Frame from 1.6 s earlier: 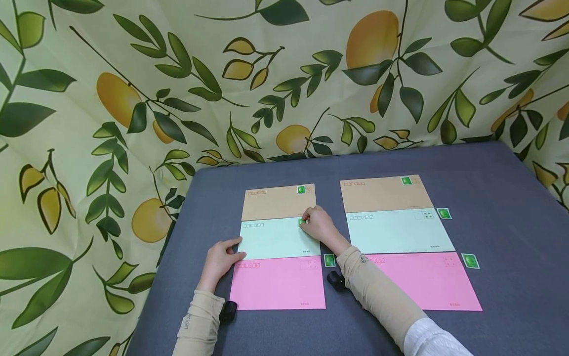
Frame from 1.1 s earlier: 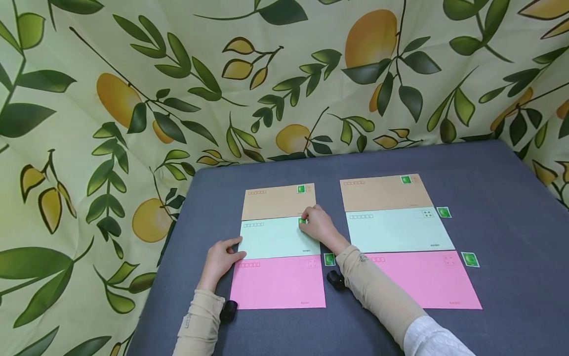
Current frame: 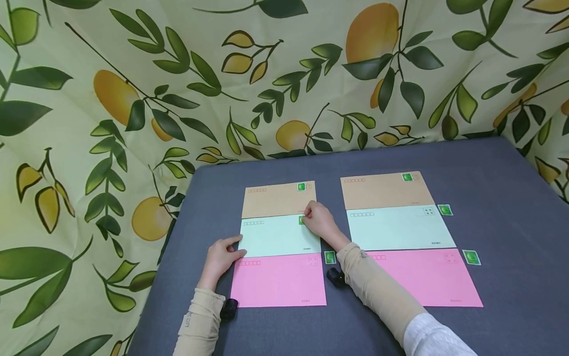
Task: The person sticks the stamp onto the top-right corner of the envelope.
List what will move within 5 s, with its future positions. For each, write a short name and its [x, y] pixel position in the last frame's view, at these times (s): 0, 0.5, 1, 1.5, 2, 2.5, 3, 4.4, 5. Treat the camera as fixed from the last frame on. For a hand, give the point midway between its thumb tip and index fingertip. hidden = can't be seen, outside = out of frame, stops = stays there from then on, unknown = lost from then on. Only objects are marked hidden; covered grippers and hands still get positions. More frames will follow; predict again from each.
left hand: [244, 246] [243, 246] [244, 243] [255, 231] [286, 224] [320, 223] [346, 233] [365, 245] [364, 242]
right hand: [307, 219] [306, 220] [305, 218] [302, 215] [323, 206] [347, 203] [373, 206] [458, 206] [458, 208]

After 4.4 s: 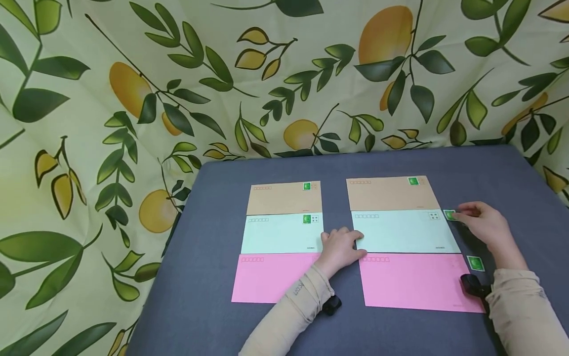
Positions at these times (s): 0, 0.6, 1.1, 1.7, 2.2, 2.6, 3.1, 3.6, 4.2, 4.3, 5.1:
green postage stamp: [450, 215] [450, 215] [450, 215] [453, 215] [450, 211] [431, 213] [426, 214] stops
right hand: [464, 212] [464, 214] [463, 216] [466, 216] [462, 209] [442, 210] [435, 211] stops

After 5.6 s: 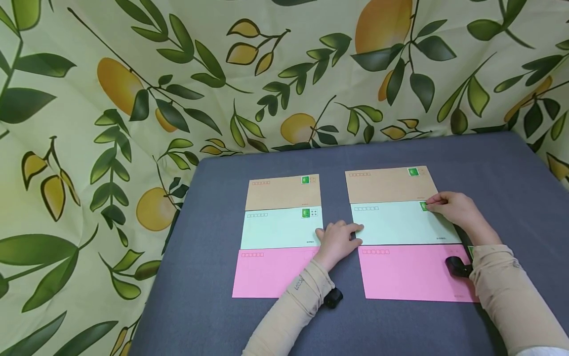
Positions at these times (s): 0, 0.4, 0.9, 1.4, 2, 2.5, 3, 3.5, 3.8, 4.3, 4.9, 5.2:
left hand: [367, 235] [367, 235] [367, 235] [367, 235] [370, 235] [371, 233] [359, 230] [333, 227] [315, 233] [292, 252] [267, 263] [262, 264]
right hand: [433, 207] [432, 207] [431, 207] [431, 207] [432, 208] [431, 204] [415, 198] [390, 202] [372, 214] [348, 232] [338, 247] [337, 250]

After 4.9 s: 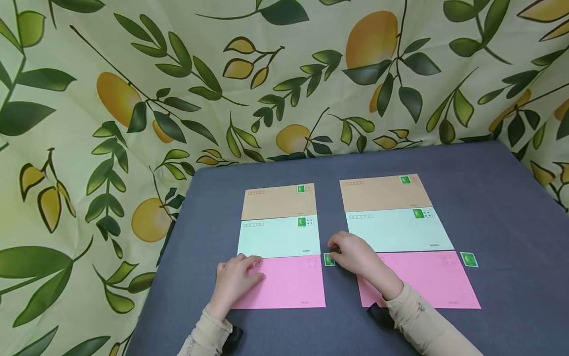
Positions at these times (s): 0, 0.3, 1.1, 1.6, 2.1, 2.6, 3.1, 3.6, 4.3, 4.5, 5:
green postage stamp: [329, 259] [329, 259] [329, 259] [330, 262] [330, 259] [313, 263] [305, 264] stops
left hand: [263, 271] [258, 273] [245, 279] stops
right hand: [334, 254] [333, 257] [335, 260] [336, 261] [336, 260] [317, 262] [308, 263] stops

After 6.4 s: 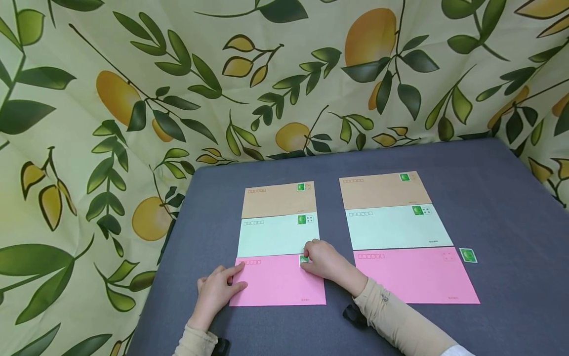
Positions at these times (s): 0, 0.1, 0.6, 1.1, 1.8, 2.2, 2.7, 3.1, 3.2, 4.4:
left hand: [245, 277] [245, 277] [246, 277] [250, 272] [287, 257] [324, 250] [370, 263] [387, 280] [388, 282] [388, 288]
right hand: [308, 265] [308, 264] [309, 265] [305, 264] [330, 251] [364, 246] [416, 241] [456, 241] [460, 242] [482, 255]

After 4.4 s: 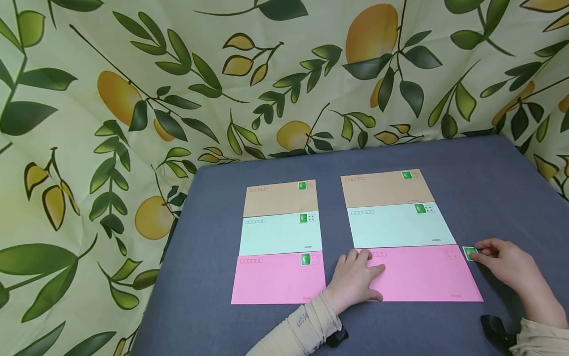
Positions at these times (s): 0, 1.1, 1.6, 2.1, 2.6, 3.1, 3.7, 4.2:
green postage stamp: [471, 253] [464, 249] [446, 254] [441, 254] stops
right hand: [485, 254] [477, 248] [459, 252] [454, 250] [454, 250] [453, 251] [452, 252] [448, 254]

